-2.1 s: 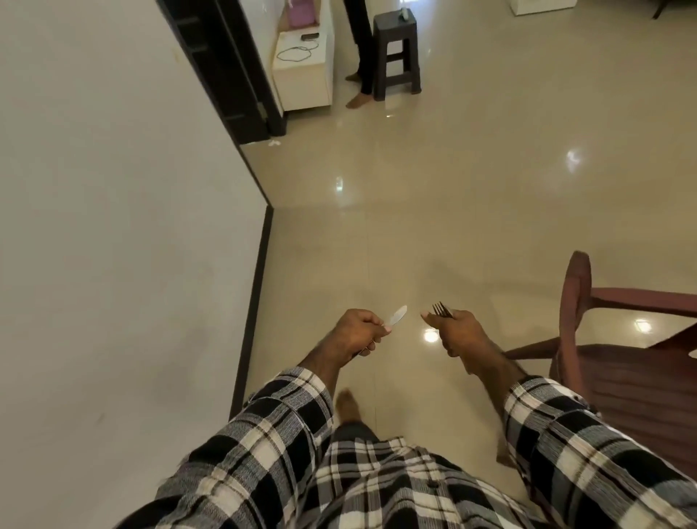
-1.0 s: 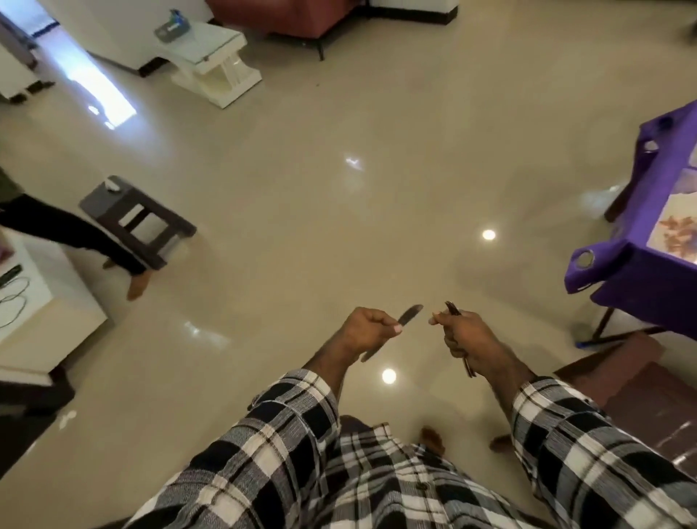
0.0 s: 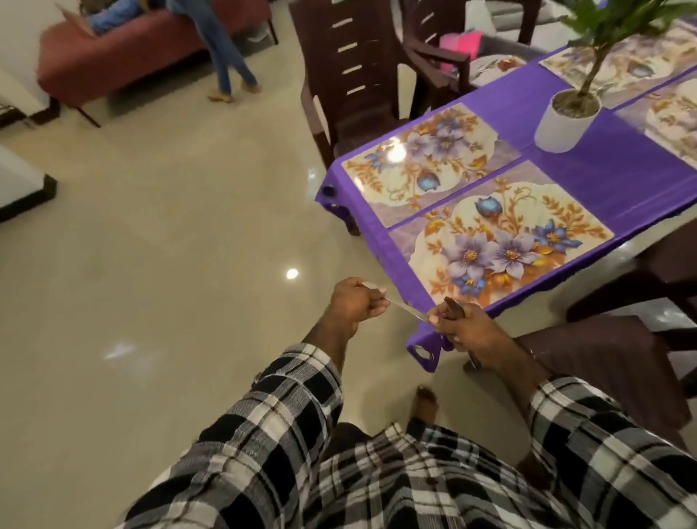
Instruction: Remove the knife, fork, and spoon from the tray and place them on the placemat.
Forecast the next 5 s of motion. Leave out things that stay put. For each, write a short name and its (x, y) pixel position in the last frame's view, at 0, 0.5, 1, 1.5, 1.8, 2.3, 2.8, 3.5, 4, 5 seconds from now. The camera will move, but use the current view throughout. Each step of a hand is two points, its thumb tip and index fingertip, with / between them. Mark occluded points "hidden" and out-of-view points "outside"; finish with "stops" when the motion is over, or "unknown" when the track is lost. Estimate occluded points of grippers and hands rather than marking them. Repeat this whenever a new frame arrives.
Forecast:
steel table knife: (401, 305) (424, 270) (422, 273) (422, 273) (427, 281) stops
steel spoon: (463, 329) (473, 307) (462, 315) (473, 302) (486, 284) (510, 266) (535, 220) (553, 209) stops
steel fork: (463, 327) (477, 317) (467, 327) (479, 314) (495, 294) (514, 278) (554, 254) (586, 252) (547, 232) (544, 226)
left hand: (385, 296)/(375, 289) (411, 246)/(410, 244) (406, 252)/(400, 245) (418, 240)/(404, 238) (455, 236)/(450, 238) (491, 232)/(484, 233) (510, 190)/(514, 188) (534, 179)/(532, 176) (542, 190)/(537, 192) (535, 177)/(514, 183)
right hand: (433, 322)/(434, 322) (447, 297)/(452, 287) (436, 295)/(447, 290) (456, 290)/(460, 286) (471, 273)/(474, 277) (507, 264)/(506, 266) (545, 227)/(552, 226) (579, 211)/(585, 210) (549, 201)/(562, 200) (586, 216)/(584, 225)

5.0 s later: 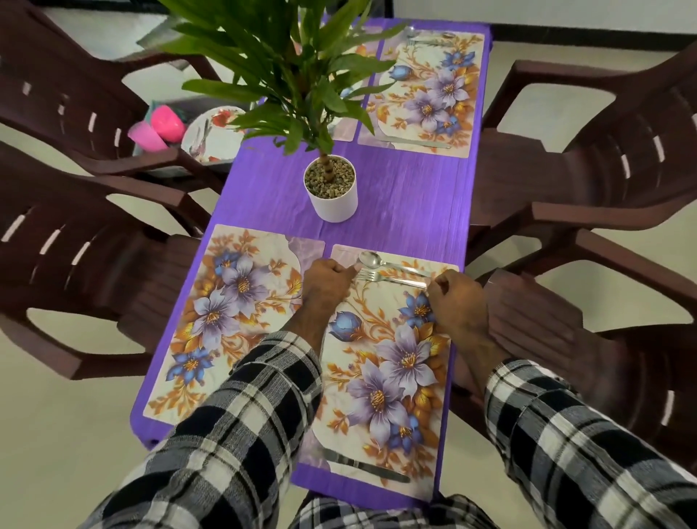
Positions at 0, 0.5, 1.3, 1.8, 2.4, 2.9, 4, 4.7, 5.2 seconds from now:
left hand: (358, 264)/(346, 282) (291, 397)/(284, 410) outside outside outside outside outside outside outside
right hand: (434, 279)/(438, 285) (334, 378)/(344, 380) outside/(22, 528) outside outside outside outside outside outside

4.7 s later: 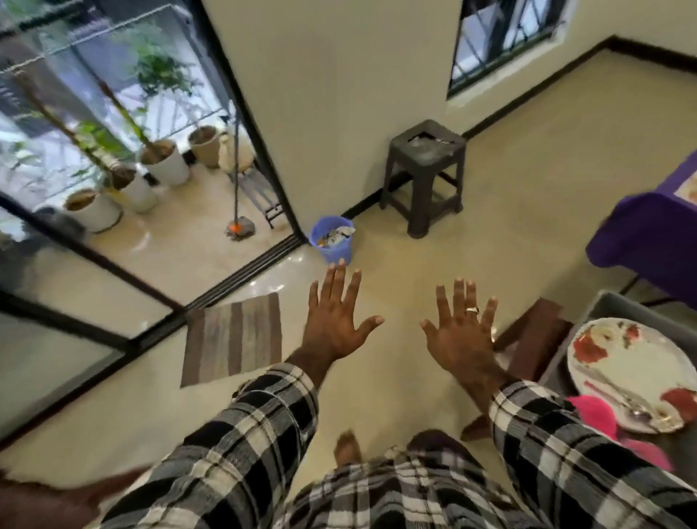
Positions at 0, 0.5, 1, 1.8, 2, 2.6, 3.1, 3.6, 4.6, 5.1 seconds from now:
steel table knife: (612, 399) (612, 399) (612, 399) (612, 399) (612, 399) (612, 399) (612, 393) (641, 355) (541, 281) (446, 414)
steel spoon: (623, 399) (623, 399) (623, 399) (623, 399) (623, 399) (630, 404) (645, 421) (644, 395) (518, 320) (399, 483)
steel fork: (625, 396) (625, 396) (625, 396) (625, 396) (625, 396) (636, 406) (651, 421) (651, 394) (517, 319) (392, 486)
left hand: (378, 316)/(354, 272) (455, 216)/(448, 179) (576, 185)/(595, 154) (623, 317)/(644, 321) (617, 337)/(628, 344) (612, 350)/(608, 347) (599, 380)/(594, 374) (611, 337)/(615, 335) (517, 263)/(514, 266) (434, 387)/(430, 403)
right hand: (426, 321)/(446, 289) (487, 241)/(518, 227) (594, 240)/(642, 242) (582, 357)/(583, 363) (622, 374)/(615, 385) (625, 391)/(618, 393) (641, 411)/(638, 413) (633, 379)/(639, 387) (511, 316)/(504, 310) (380, 469)/(387, 467)

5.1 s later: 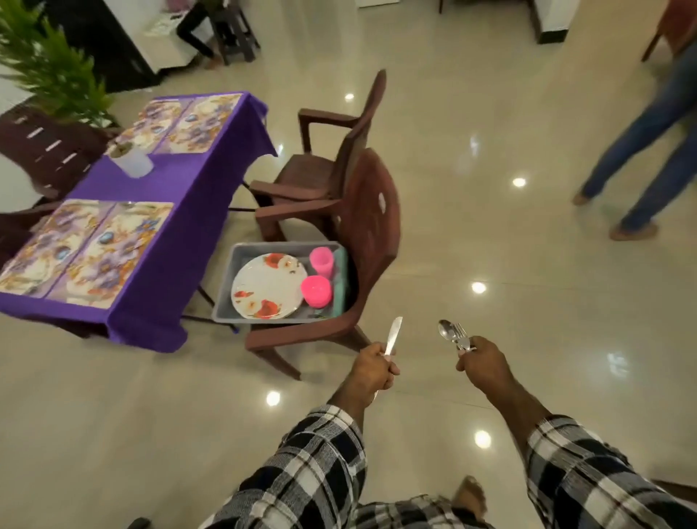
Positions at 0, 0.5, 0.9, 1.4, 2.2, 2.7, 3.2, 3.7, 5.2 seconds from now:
steel table knife: (389, 347) (447, 252) (458, 182) (455, 110) (393, 38) (318, 48) (240, 57) (189, 76) (178, 136)
steel spoon: (458, 342) (509, 261) (499, 180) (473, 102) (405, 33) (322, 34) (239, 34) (171, 73) (153, 139)
steel fork: (466, 344) (515, 266) (503, 189) (477, 110) (410, 40) (324, 39) (242, 38) (173, 79) (155, 147)
left hand: (380, 367)/(393, 361) (442, 267)/(450, 266) (452, 190)/(457, 190) (450, 119)/(454, 117) (392, 46)/(393, 44) (320, 53)/(322, 55) (245, 60)/(246, 60) (198, 82)/(199, 83) (195, 142)/(200, 143)
right hand: (467, 359)/(460, 355) (517, 275)/(509, 272) (503, 187)/(498, 187) (481, 101)/(480, 103) (409, 32)/(410, 33) (327, 31)/(329, 32) (242, 37)/(247, 36) (181, 76)/(184, 72) (157, 138)/(163, 138)

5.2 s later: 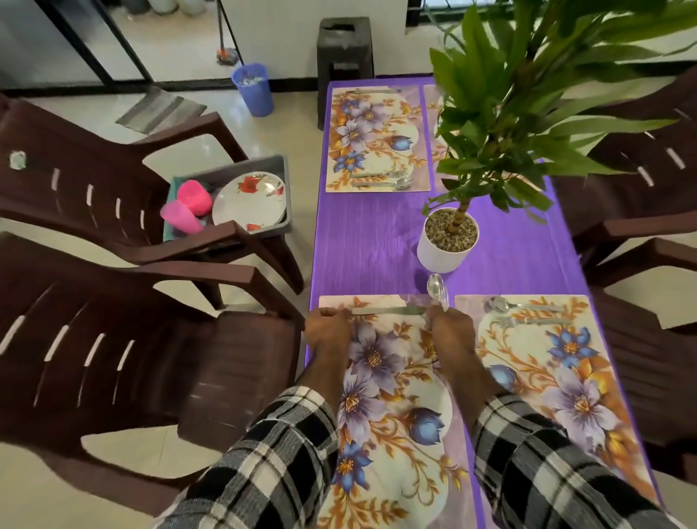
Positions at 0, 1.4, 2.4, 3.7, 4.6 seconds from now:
steel spoon: (441, 303) (458, 504) (408, 527) stops
steel fork: (445, 307) (500, 504) (461, 506) (402, 496) (405, 510)
left hand: (344, 308)/(337, 312) (442, 502)/(442, 500) outside/(377, 521) (376, 502)/(370, 490) (360, 519)/(363, 493)
right hand: (432, 304)/(429, 317) (476, 508)/outside (452, 520)/outside (433, 494)/(431, 493) (443, 489)/(441, 488)

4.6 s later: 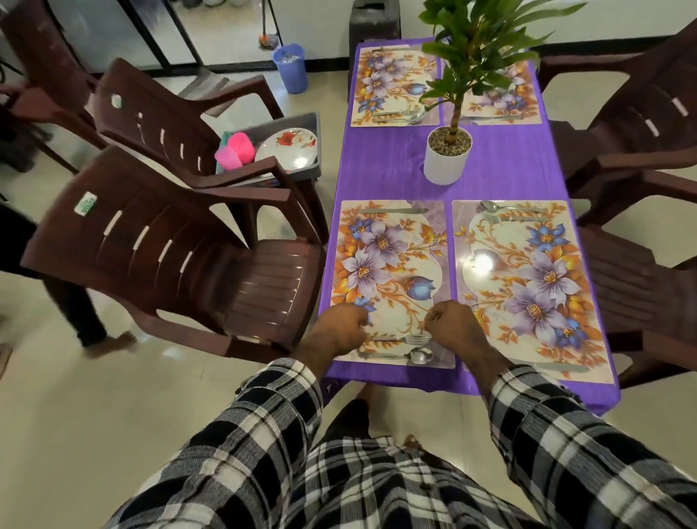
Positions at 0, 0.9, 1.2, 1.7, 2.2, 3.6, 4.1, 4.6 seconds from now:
left hand: (364, 334)/(368, 323) (202, 436)/(183, 395) (72, 469)/(54, 425) outside outside (79, 69)/(84, 57) (144, 14)/(157, 4) outside
right hand: (429, 323)/(428, 325) (239, 423)/(246, 383) (124, 452)/(131, 406) (37, 404)/(29, 360) outside (92, 72)/(106, 53) (158, 32)/(175, 22) (222, 8)/(243, 9)

